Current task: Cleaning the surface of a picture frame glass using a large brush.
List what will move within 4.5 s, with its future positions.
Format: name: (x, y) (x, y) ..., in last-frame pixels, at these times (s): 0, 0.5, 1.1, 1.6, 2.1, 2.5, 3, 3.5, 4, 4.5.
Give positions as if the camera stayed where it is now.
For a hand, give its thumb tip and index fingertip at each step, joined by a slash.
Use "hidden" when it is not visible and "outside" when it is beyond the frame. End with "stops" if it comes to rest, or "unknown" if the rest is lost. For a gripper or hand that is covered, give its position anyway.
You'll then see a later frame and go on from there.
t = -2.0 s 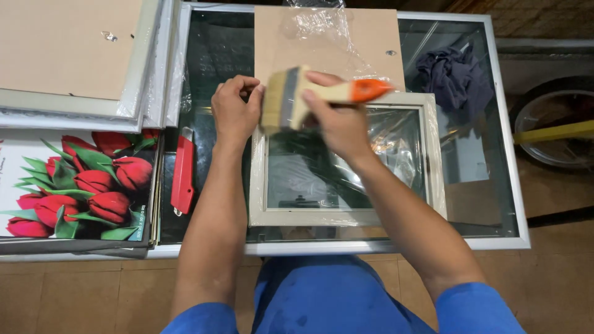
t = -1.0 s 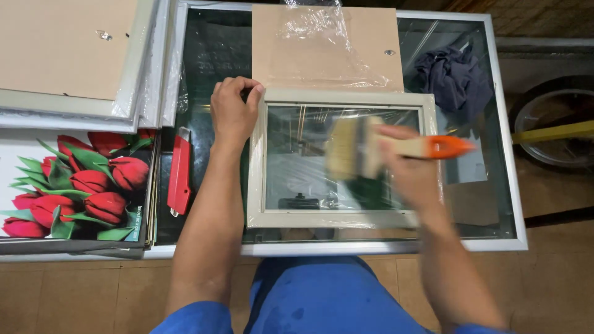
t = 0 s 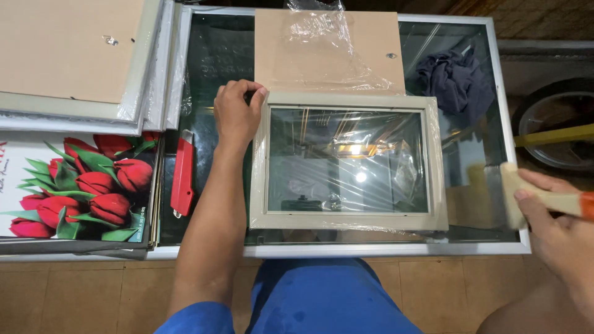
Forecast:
wide paintbrush with orange-tipped handle: (549, 200) (474, 71) (385, 104) (346, 143) (317, 160) (298, 95) (280, 93) (275, 95) (293, 98) (336, 117)
left hand: (261, 92)/(259, 92) (259, 92)/(257, 92) (260, 93)/(258, 93) (264, 93)/(261, 95) (266, 93)/(261, 95) (248, 87)/(251, 82) (220, 78)/(231, 69) (218, 79)/(230, 71) (269, 97)/(266, 93) (271, 95)/(266, 92)
right hand: (525, 195)/(527, 174) (460, 80)/(458, 61) (379, 113)/(370, 99) (341, 165)/(336, 157) (319, 184)/(316, 181) (303, 98)/(296, 87) (293, 107)/(276, 92) (282, 105)/(276, 93) (303, 110)/(295, 97) (347, 132)/(338, 121)

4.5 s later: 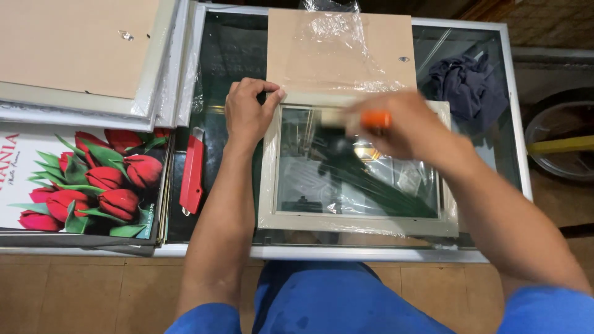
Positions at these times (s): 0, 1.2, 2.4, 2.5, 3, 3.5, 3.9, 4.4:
wide paintbrush with orange-tipped handle: (348, 120) (408, 187) (430, 117) (422, 169) (449, 152) (464, 181) (427, 161) (367, 157)
left hand: (282, 95)/(277, 92) (279, 93)/(274, 91) (276, 92)/(272, 90) (276, 93)/(271, 91) (275, 93)/(270, 91) (275, 92)/(269, 91) (272, 88)/(268, 86) (278, 97)/(272, 93)
right hand: (359, 135)/(351, 124) (418, 210)/(391, 199) (436, 140)/(420, 121) (428, 186)/(408, 174) (480, 180)/(440, 154) (471, 199)/(444, 184) (421, 182)/(410, 166) (361, 164)/(354, 145)

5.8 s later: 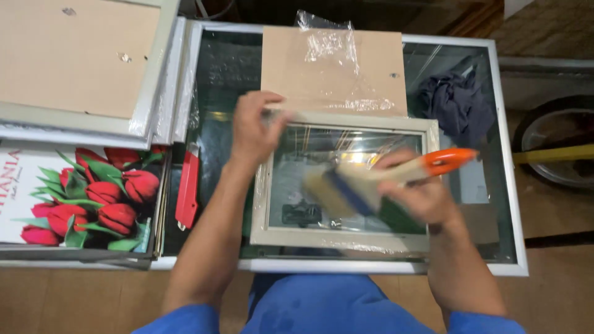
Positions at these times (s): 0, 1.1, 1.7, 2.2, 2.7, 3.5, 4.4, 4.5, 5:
wide paintbrush with orange-tipped handle: (382, 178) (292, 113) (330, 81) (382, 97) (416, 102) (439, 80) (300, 106) (357, 118) (282, 132)
left hand: (290, 115)/(283, 104) (298, 130)/(292, 123) (328, 99)/(330, 86) (383, 114)/(372, 108) (414, 123)/(406, 115) (446, 89)/(434, 82) (316, 114)/(313, 94) (378, 126)/(369, 111) (289, 141)/(296, 131)
right hand: (378, 190)/(381, 167) (410, 133)/(410, 120) (415, 126)/(409, 121) (430, 116)/(407, 118) (442, 107)/(414, 112) (477, 108)/(428, 98) (437, 108)/(417, 107) (450, 105)/(420, 104) (436, 109)/(417, 108)

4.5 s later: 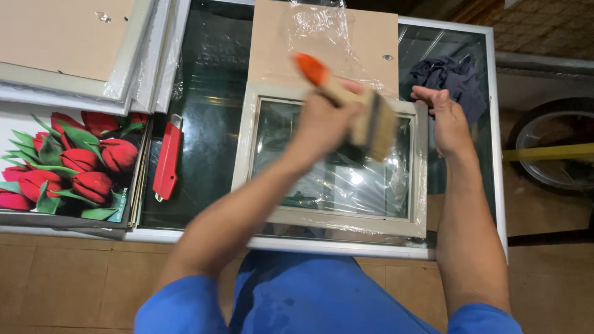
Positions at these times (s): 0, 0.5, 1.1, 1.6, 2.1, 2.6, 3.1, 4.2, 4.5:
wide paintbrush with orange-tipped handle: (345, 100) (265, 111) (383, 145) (314, 130) (265, 136) (400, 187) (187, 129) (278, 124) (288, 66)
left hand: (366, 109)/(358, 93) (272, 120)/(280, 110) (392, 151)/(398, 135) (340, 137)/(340, 125) (275, 142)/(277, 127) (408, 197)/(412, 181) (211, 139)/(212, 121) (280, 139)/(285, 128) (288, 85)/(296, 65)
right hand: (443, 91)/(414, 90) (429, 95)/(410, 94) (437, 93)/(411, 94) (429, 95)/(409, 94) stops

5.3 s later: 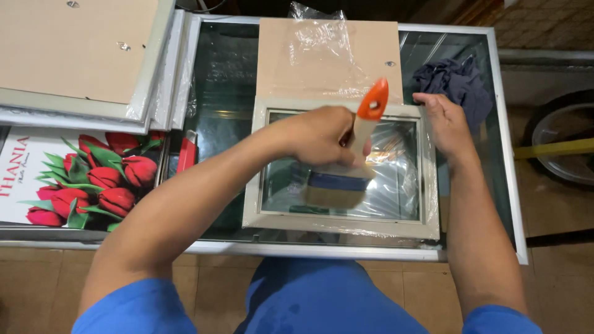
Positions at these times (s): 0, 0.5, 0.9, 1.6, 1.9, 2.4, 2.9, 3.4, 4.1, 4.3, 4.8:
wide paintbrush with orange-tipped handle: (353, 148) (357, 103) (366, 66) (410, 88) (424, 112) (426, 140) (271, 110) (288, 132) (265, 221) (271, 133) (284, 185)
left hand: (354, 166)/(345, 154) (350, 128)/(369, 105) (370, 96)/(364, 89) (418, 105)/(407, 99) (415, 116)/(412, 120) (421, 148)/(418, 146) (275, 116)/(267, 100) (308, 145)/(287, 114) (258, 94)/(249, 100) stops
right hand: (430, 99)/(414, 97) (427, 98)/(413, 97) (426, 98)/(411, 97) (435, 98)/(418, 100) (447, 92)/(429, 105) (463, 89)/(425, 84) (445, 91)/(417, 87) (295, 164)/(307, 159) (278, 240)/(248, 226) (268, 145)/(256, 123) (272, 201)/(251, 178)

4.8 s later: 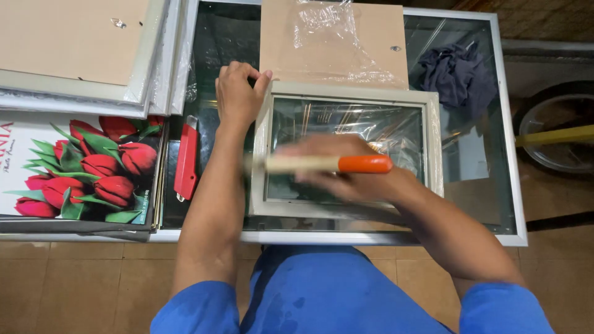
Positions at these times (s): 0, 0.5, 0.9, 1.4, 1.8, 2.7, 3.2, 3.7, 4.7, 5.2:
wide paintbrush with orange-tipped handle: (314, 164) (329, 152) (329, 233) (363, 181) (388, 110) (485, 225) (475, 230) (351, 192) (487, 166) (356, 132)
right hand: (300, 180)/(281, 157) (314, 165)/(299, 145) (328, 244)/(308, 226) (350, 186)/(333, 173) (377, 120)/(367, 97) (461, 238)/(433, 220) (455, 241)/(431, 220) (331, 195)/(324, 173) (468, 169)/(463, 149) (336, 132)/(333, 116)

